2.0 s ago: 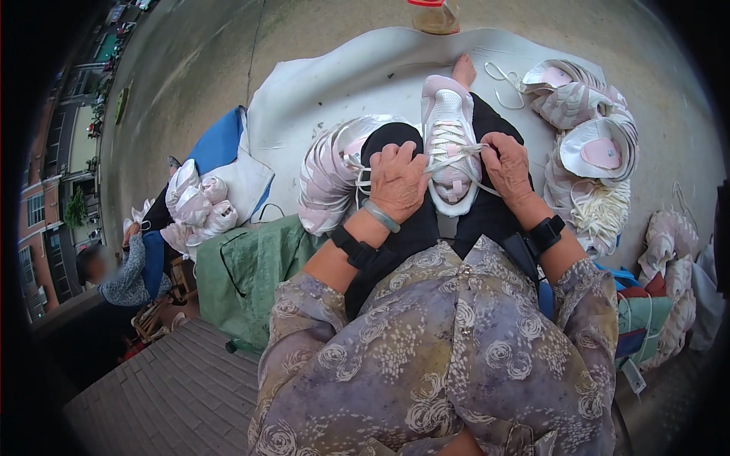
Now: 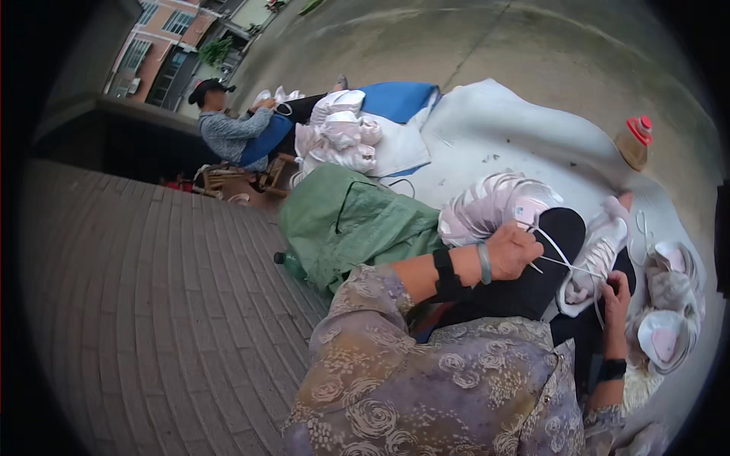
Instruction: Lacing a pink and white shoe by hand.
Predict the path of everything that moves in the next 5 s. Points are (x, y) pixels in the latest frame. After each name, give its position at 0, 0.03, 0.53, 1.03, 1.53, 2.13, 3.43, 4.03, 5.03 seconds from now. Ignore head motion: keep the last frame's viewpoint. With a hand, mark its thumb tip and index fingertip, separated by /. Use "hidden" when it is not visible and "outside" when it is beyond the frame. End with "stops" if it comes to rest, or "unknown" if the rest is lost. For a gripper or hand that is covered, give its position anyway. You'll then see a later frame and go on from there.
pink and white laced shoe upper: (594, 258) (592, 258) (589, 246) (587, 247) stops
white shoelace: (579, 269) (577, 267) (576, 251) (569, 248) (574, 252) (576, 257) (590, 276) (577, 292) (573, 248)
left hand: (516, 255)/(515, 256) (525, 256)/(525, 256) (544, 220)/(538, 220) (504, 202)/(502, 202) (443, 166)/(444, 166) (436, 172)/(434, 171) (481, 321)/(499, 323) (505, 394)/(516, 391) (448, 180)/(445, 180)
right hand: (597, 278)/(600, 269) (602, 283)/(605, 274) (603, 269)/(607, 262) (602, 269)/(605, 265) (584, 282)/(591, 273) (583, 286)/(591, 274) (594, 272)/(594, 269) (576, 269)/(579, 258) (665, 297)/(666, 282)

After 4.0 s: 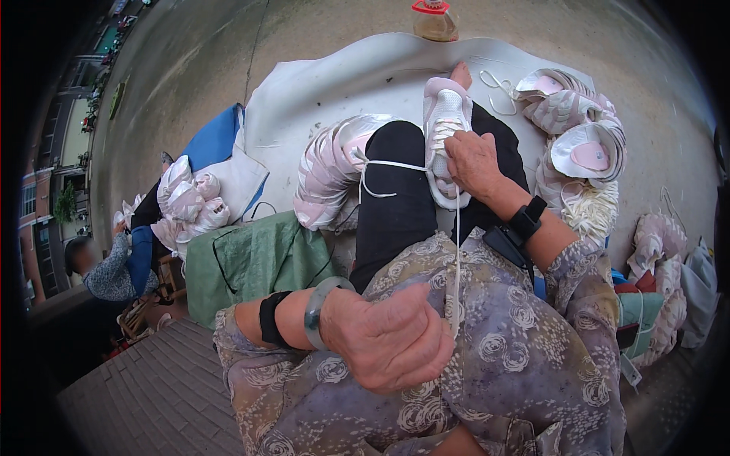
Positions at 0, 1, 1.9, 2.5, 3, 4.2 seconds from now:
white shoelace: (454, 182) (434, 145) (450, 149) stops
left hand: (425, 335)/(434, 326) (279, 167)/(277, 168) (283, 177)/(279, 179) (274, 183)/(270, 186) (288, 207)/(284, 209) (418, 155)/(416, 163)
right hand: (454, 162)/(450, 151) (572, 130)/(564, 117) (495, 174)/(494, 159) (529, 208)/(524, 225) (588, 221)/(589, 216) (476, 154)/(474, 156)

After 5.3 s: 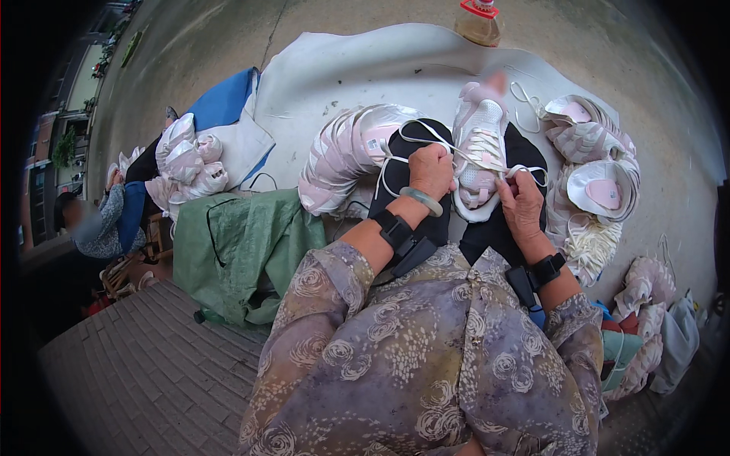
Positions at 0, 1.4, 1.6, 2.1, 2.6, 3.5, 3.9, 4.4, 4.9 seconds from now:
pink and white laced shoe upper: (479, 152) (477, 149) (478, 150) (479, 140) (479, 145) (479, 129) (484, 124) (474, 148) (472, 150)
white shoelace: (479, 161) (478, 160) (479, 159) (480, 157) (482, 158) (479, 143) (484, 136) (473, 168) (468, 171)
left hand: (450, 155)/(450, 167) (457, 161)/(450, 163) (457, 163)/(446, 155) (460, 174)/(450, 170) (455, 169)/(451, 161) (496, 172)/(494, 168) (499, 167)/(496, 165) (411, 176)/(407, 176) (333, 184)/(332, 189)
right hand: (500, 182)/(510, 180) (504, 178)/(511, 176) (504, 180)/(514, 179) (466, 173)/(461, 171) (474, 177)/(474, 181) (510, 184)/(516, 168) (512, 174)/(514, 168) (497, 186)/(503, 183) (496, 187)/(503, 182)

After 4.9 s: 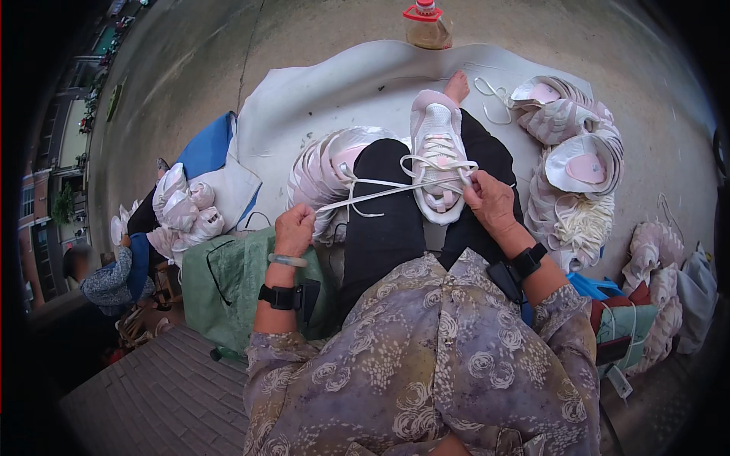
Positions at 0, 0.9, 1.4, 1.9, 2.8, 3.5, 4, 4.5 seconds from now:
white shoelace: (436, 179) (440, 171) (438, 175) (442, 177) (437, 160) (434, 161) (436, 156) (437, 150)
left hand: (312, 215)/(312, 220) (401, 167)/(401, 145) (402, 162)/(405, 141) (410, 171)/(414, 151) (405, 155)/(401, 154) (394, 155)/(384, 155) (413, 143)/(415, 153) (421, 141)/(419, 143)
right hand: (467, 189)/(474, 182) (466, 189)/(473, 182) (465, 193)/(473, 187) (505, 204)/(507, 206) (470, 157)/(476, 158) (480, 151)/(487, 152) (474, 137)/(470, 145) (464, 132)/(465, 137)

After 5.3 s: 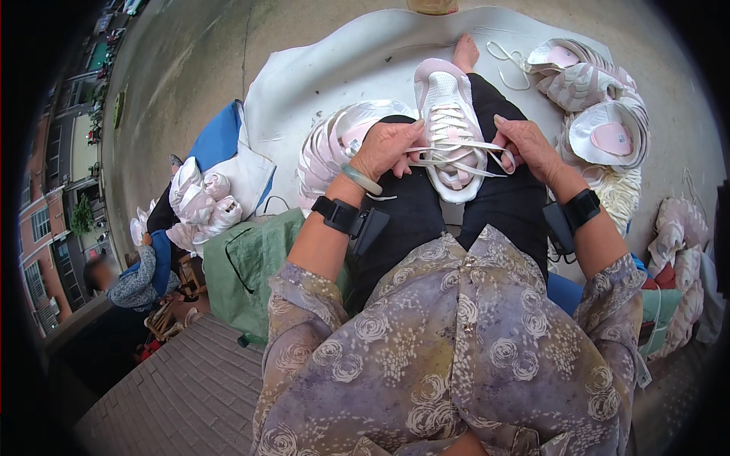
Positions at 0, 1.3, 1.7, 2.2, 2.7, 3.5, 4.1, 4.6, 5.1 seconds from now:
pink and white unlaced shoe upper: (367, 121) (367, 121) (367, 121) (367, 121) (367, 121) (367, 121) (367, 121) (366, 126) (325, 134)
left hand: (422, 131)/(427, 144) (430, 140)/(423, 140) (423, 148)/(409, 151) (436, 130)/(429, 127) (424, 139)/(414, 141) (347, 148)/(344, 140) (350, 137)/(349, 129) (343, 135)/(340, 131) (282, 156)/(275, 149)
right hand: (495, 119)/(498, 144) (453, 142)/(458, 141) (449, 139)/(460, 138) (468, 125)/(476, 123) (482, 130)/(490, 131) (501, 135)/(496, 141) (510, 137)/(506, 142) (514, 130)/(508, 140) (505, 132)/(500, 139)

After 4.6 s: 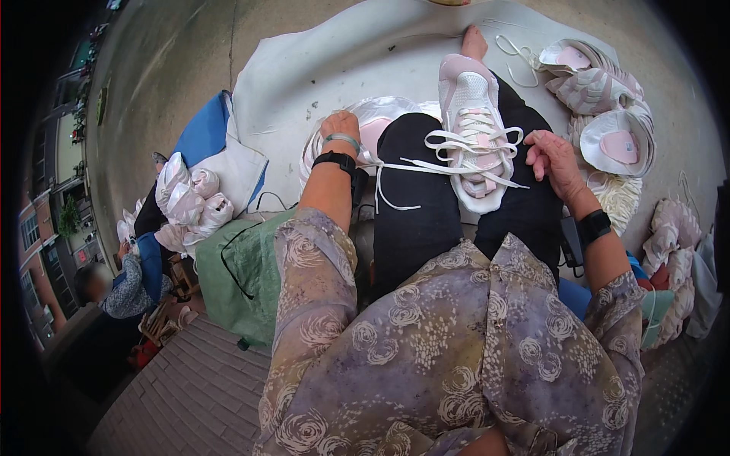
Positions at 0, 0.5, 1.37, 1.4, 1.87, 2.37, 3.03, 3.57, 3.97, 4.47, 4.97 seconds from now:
pink and white unlaced shoe upper: (376, 121) (336, 130) (364, 174) (363, 172) (384, 179) (429, 168) (418, 189) (466, 170) (494, 157) (498, 152) (499, 158)
stack of nested shoe uppers: (317, 154) (317, 154) (317, 154) (317, 154) (317, 154) (317, 154) (317, 154) (331, 154) (320, 164) (331, 176) (335, 183)
knotted white bundling cord: (384, 168) (384, 168) (384, 168) (384, 168) (384, 168) (378, 177) (371, 188) (388, 167) (404, 183) (440, 199) (462, 194)
left hand: (345, 128)/(341, 122) (281, 154)/(273, 146) (334, 232)/(322, 198) (333, 230)/(322, 200) (379, 242)/(365, 194) (430, 238)/(434, 218) (365, 181)/(371, 178) (338, 170)/(328, 176) (350, 195)/(340, 201) (389, 221)/(377, 229) (439, 216)/(428, 220)
right hand: (536, 134)/(528, 143) (528, 135)/(521, 142) (499, 105)/(502, 99) (493, 99)/(498, 90) (462, 94)/(467, 74) (465, 89)/(471, 66) (449, 196)/(434, 169) (518, 181)/(496, 163) (549, 172)/(526, 155) (547, 157)/(525, 143) (548, 167)/(528, 152)

